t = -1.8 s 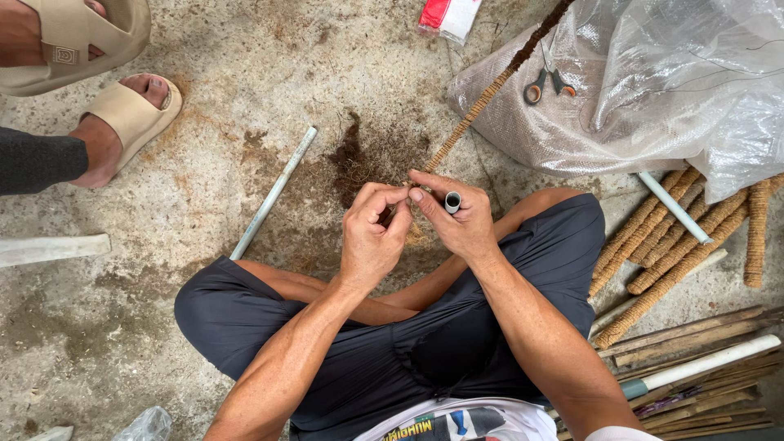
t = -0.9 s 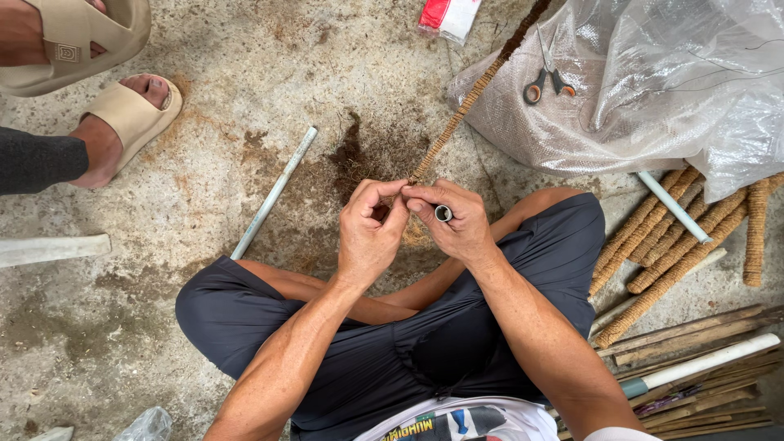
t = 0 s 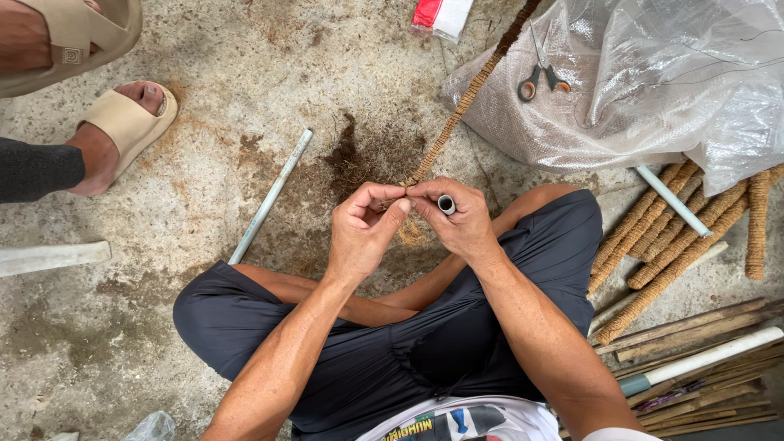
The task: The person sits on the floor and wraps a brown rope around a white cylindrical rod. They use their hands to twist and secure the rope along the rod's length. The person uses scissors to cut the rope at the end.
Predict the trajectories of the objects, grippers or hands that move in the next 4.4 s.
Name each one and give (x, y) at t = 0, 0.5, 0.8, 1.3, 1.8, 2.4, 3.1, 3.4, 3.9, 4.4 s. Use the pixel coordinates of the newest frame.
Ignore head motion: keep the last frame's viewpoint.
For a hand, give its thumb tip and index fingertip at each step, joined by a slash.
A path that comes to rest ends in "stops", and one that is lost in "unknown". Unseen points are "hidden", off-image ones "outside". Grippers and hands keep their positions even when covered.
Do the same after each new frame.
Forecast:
long stick wrapped in tan and dark brown fiber: (470, 94) (475, 96) (494, 120) (491, 125) (482, 104) (473, 99) (480, 101) stops
right hand: (411, 204)/(412, 192) (415, 201)/(410, 190) (420, 202)/(413, 172) (417, 203)/(411, 186) (416, 201)/(418, 186) (415, 201)/(418, 190) (419, 208)/(415, 199) (415, 209)/(415, 200) (415, 208)/(418, 189) (415, 206)/(412, 192)

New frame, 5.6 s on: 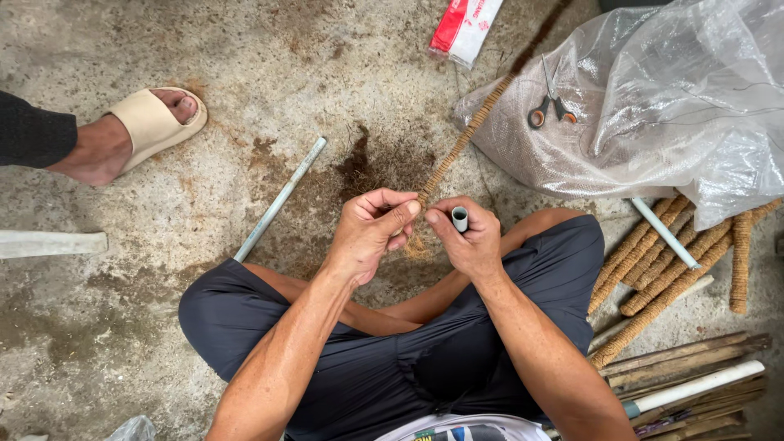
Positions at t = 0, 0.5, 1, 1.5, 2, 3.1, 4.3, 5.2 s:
long stick wrapped in tan and dark brown fiber: (483, 111) (452, 98) (531, 178) (502, 427) (510, 257) (512, 154) (495, 158) (531, 324)
short pale gray PVC tube: (459, 219) (444, 239) (450, 295) (466, 295) (443, 268) (429, 316) (456, 279) (451, 295)
left hand: (413, 206)/(416, 201) (405, 194)/(407, 187) (428, 233)/(433, 223) (398, 357)/(406, 352) (385, 276)/(386, 270) (418, 223)/(418, 220) (386, 249)/(385, 241) (400, 292)/(400, 294)
right hand: (430, 215)/(435, 214) (418, 231)/(438, 236) (461, 284)/(458, 274) (441, 323)/(476, 314) (413, 271)/(440, 286) (430, 308)/(433, 297) (417, 283)/(442, 296) (441, 295)/(450, 283)

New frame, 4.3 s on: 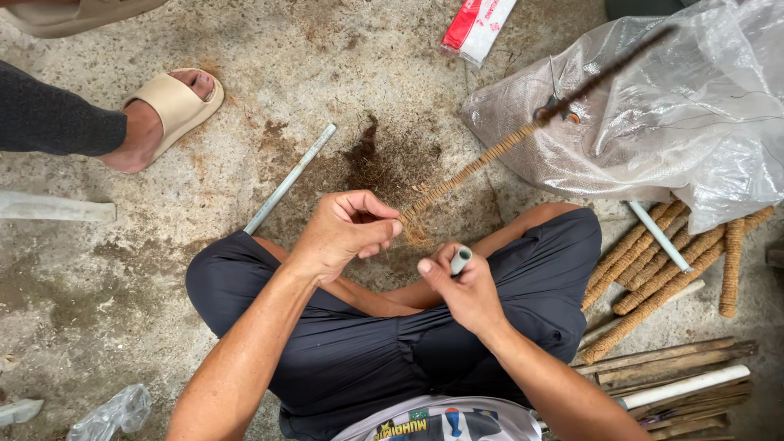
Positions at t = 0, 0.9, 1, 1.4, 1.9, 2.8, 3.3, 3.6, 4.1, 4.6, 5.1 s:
long stick wrapped in tan and dark brown fiber: (505, 145) (530, 302) (517, 314) (523, 234) (480, 128) (501, 206) (493, 348) (521, 236) (465, 111) (493, 171) (495, 331)
short pale gray PVC tube: (459, 261) (458, 270) (462, 248) (452, 230) (429, 266) (432, 316) (450, 218) (454, 222) (448, 251) (406, 315) (449, 230)
left hand: (395, 227)/(394, 219) (406, 269)/(406, 271) (408, 277)/(410, 275) (393, 253)/(395, 250) (396, 212)/(393, 205) (403, 229)/(408, 230) (391, 292)/(399, 268) (381, 247)/(379, 219) (372, 202)/(358, 180) (391, 214)/(385, 199) (394, 284)/(395, 270)
right hand: (422, 263)/(444, 276) (448, 271)/(458, 258) (437, 255)/(467, 246) (423, 240)/(444, 250) (403, 264)/(426, 270) (441, 299)/(450, 290) (429, 237)/(455, 233) (427, 234)/(452, 241) (415, 251)/(440, 264) (412, 306)/(420, 296) (427, 250)/(453, 244)

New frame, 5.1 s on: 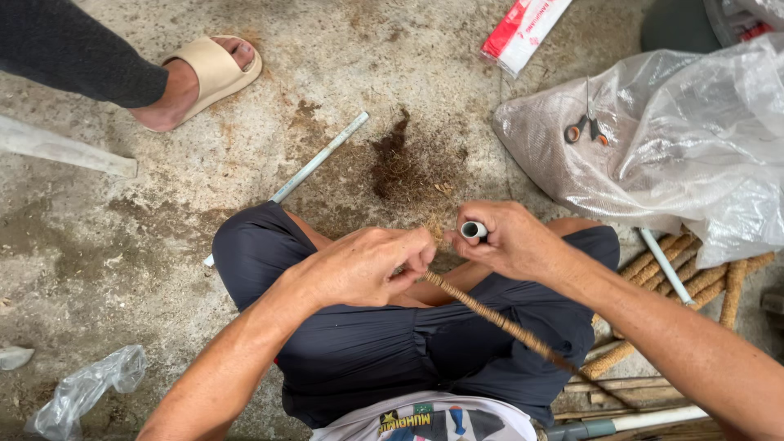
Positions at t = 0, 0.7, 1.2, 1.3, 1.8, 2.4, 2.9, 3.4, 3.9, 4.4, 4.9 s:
long stick wrapped in tan and dark brown fiber: (514, 330) (500, 128) (538, 131) (552, 137) (585, 153) (581, 156) (581, 161) (571, 163) (562, 162) (566, 162) (568, 168)
short pale gray PVC tube: (474, 230) (472, 278) (500, 246) (493, 242) (508, 245) (508, 246) (499, 250) (496, 251) (493, 252) stops
left hand: (417, 276)/(421, 261) (412, 214)/(398, 193) (433, 216)/(414, 198) (437, 219)/(419, 200) (441, 250)/(435, 205) (435, 259)/(438, 220) (448, 251)/(440, 225) (449, 255)/(458, 242) (443, 259)/(458, 243) (446, 259)/(449, 241) (437, 248)/(425, 210)
right hand: (450, 247)/(477, 244) (432, 253)/(459, 271) (463, 224)/(472, 227) (454, 227)/(458, 211) (464, 231)/(458, 230) (465, 231)/(457, 221) (459, 237)/(449, 227) (458, 236)/(446, 236) (454, 239)/(446, 245) (453, 240)/(443, 230) (451, 242)/(441, 242)

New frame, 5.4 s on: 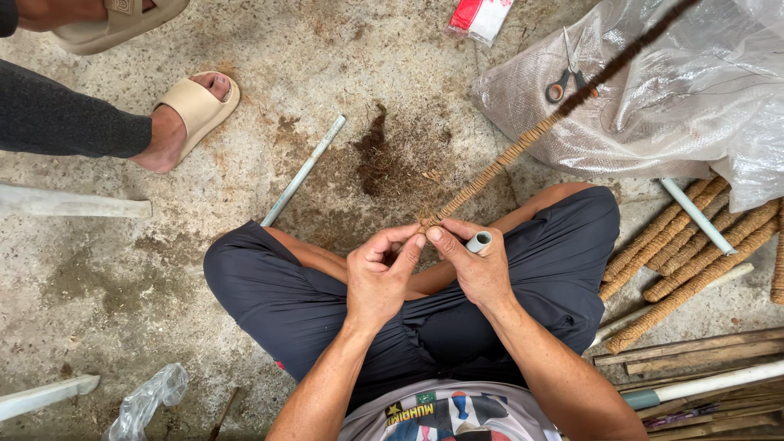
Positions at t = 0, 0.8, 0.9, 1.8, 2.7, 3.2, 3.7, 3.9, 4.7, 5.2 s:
long stick wrapped in tan and dark brown fiber: (532, 136) (537, 145) (538, 147) (522, 144) (497, 129) (496, 149) (516, 329) (485, 365) (519, 187) (487, 122)
short pale gray PVC tube: (478, 243) (470, 248) (474, 244) (465, 246) (452, 292) (420, 330) (461, 251) (445, 254) (429, 220) (435, 221)
left hand: (420, 241)/(420, 226) (423, 246)/(406, 218) (424, 246)/(415, 222) (418, 251)/(417, 238) (410, 237)/(407, 227) (411, 236)/(407, 228) (405, 299)/(406, 298) (387, 309)/(396, 301) (375, 233)/(379, 226) (381, 217)/(380, 206)
right hand: (436, 234)/(429, 229) (447, 226)/(440, 249) (454, 222)/(440, 247) (429, 237)/(426, 236) (422, 282)/(441, 275) (406, 315)/(425, 310) (453, 274)/(455, 256) (427, 280)/(442, 259) (406, 228)/(415, 226) (411, 218)/(424, 231)

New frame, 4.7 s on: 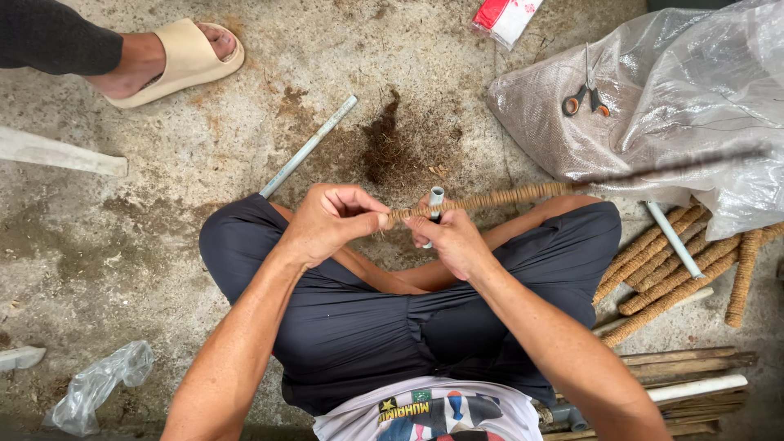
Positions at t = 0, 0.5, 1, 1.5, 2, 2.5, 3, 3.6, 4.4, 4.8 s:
long stick wrapped in tan and dark brown fiber: (533, 191) (510, 123) (497, 106) (509, 136) (538, 192) (547, 244) (514, 324) (484, 117) (488, 43) (507, 116)
short pale gray PVC tube: (434, 213) (439, 215) (431, 260) (422, 293) (467, 288) (468, 296) (461, 216) (430, 232) (429, 242) (436, 234)
left hand: (381, 220)/(385, 213) (388, 204)/(387, 192) (405, 186)/(404, 173) (410, 196)/(411, 187) (412, 214)/(421, 211) (416, 244)/(421, 243) (394, 263)/(402, 261) (381, 190)/(384, 182) (393, 122)/(394, 118) (408, 131)/(421, 134)
right hand: (409, 218)/(418, 218) (415, 209)/(426, 224) (402, 251)/(425, 259) (426, 292)/(431, 278) (444, 271)/(457, 266) (469, 282)/(467, 272) (428, 231)/(461, 235) (394, 235)/(422, 245) (407, 229)/(428, 235) (447, 228)/(445, 215)

